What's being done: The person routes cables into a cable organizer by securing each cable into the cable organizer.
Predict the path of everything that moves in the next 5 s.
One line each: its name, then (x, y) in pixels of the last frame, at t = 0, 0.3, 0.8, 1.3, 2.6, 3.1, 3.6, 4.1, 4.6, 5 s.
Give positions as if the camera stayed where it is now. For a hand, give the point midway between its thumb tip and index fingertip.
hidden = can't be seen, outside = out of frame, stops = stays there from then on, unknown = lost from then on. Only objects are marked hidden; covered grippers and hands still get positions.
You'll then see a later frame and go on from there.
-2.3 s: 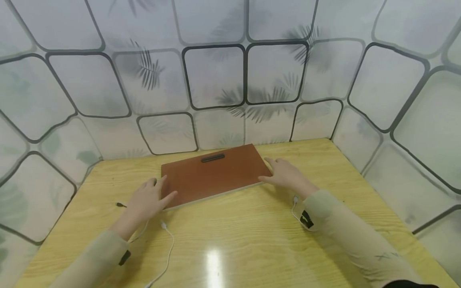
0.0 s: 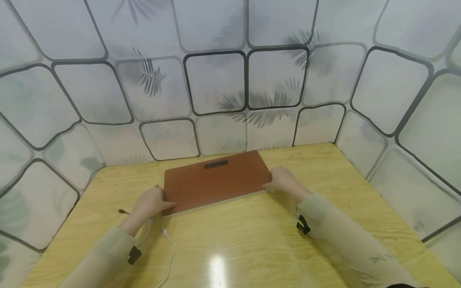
left hand: (170, 204) (171, 203) (171, 202) (171, 199) (170, 199) (180, 194) (199, 190) (225, 191) (247, 193) (256, 199)
right hand: (267, 185) (270, 187) (273, 191) (274, 194) (274, 191) (276, 188) (280, 189) (286, 191) (295, 195) (302, 200)

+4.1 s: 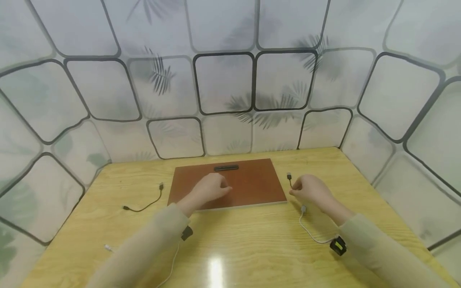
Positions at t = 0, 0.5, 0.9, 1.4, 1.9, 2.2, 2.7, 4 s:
short white USB cable: (313, 238) (313, 238) (313, 238) (313, 238) (313, 238) (313, 238) (313, 238) (300, 229)
left hand: (230, 190) (252, 193) (261, 199) (275, 206) (288, 213) (287, 219) (293, 221) (290, 213)
right hand: (291, 193) (300, 197) (307, 202) (313, 211) (316, 224) (316, 235) (317, 243) (312, 240)

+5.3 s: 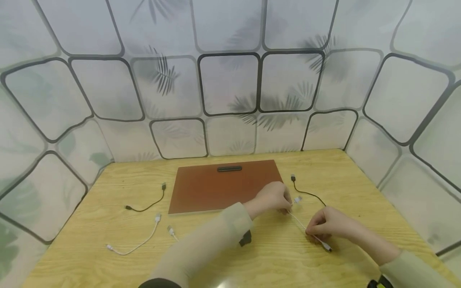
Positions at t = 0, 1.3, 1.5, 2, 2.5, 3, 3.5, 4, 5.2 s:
short white USB cable: (303, 226) (284, 199) (282, 195) (276, 190) (268, 185) (261, 181) (255, 181) (251, 179) (251, 175)
left hand: (291, 207) (271, 183) (268, 181) (262, 178) (254, 173) (247, 172) (241, 171) (237, 170) (236, 166)
right hand: (307, 234) (289, 205) (288, 201) (280, 196) (272, 189) (265, 185) (258, 183) (254, 181) (255, 177)

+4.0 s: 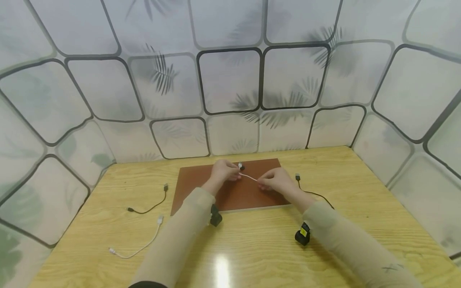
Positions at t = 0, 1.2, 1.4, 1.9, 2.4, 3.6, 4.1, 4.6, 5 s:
right hand: (258, 181) (258, 177) (258, 177) (259, 177) (259, 178) (259, 180) (260, 179) (263, 178) (267, 177)

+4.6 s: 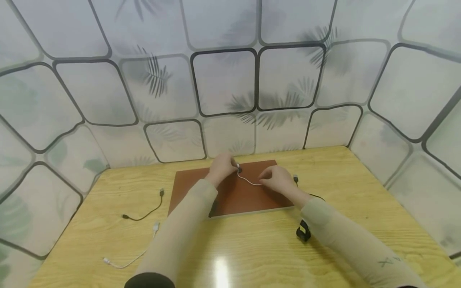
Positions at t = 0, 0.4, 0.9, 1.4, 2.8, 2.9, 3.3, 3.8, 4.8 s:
left hand: (236, 168) (234, 170) (238, 168) (249, 168) (277, 177) (279, 177) (282, 179) (289, 184) (294, 188)
right hand: (259, 180) (264, 179) (272, 179) (281, 179) (298, 184) (300, 184) (305, 186) (315, 190) (325, 198)

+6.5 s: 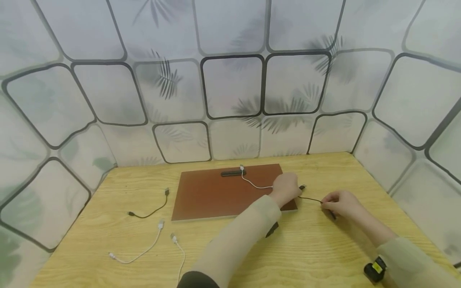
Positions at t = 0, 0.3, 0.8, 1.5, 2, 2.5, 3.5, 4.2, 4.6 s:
short black USB cable: (313, 199) (310, 199) (307, 196) (302, 196) (299, 194) (293, 193) (274, 192) (265, 188) (261, 186)
left hand: (296, 191) (295, 193) (294, 188) (290, 185) (285, 183) (280, 182) (263, 177) (253, 176) (248, 175)
right hand: (321, 204) (318, 204) (316, 201) (311, 202) (306, 201) (301, 200) (279, 199) (271, 196) (267, 193)

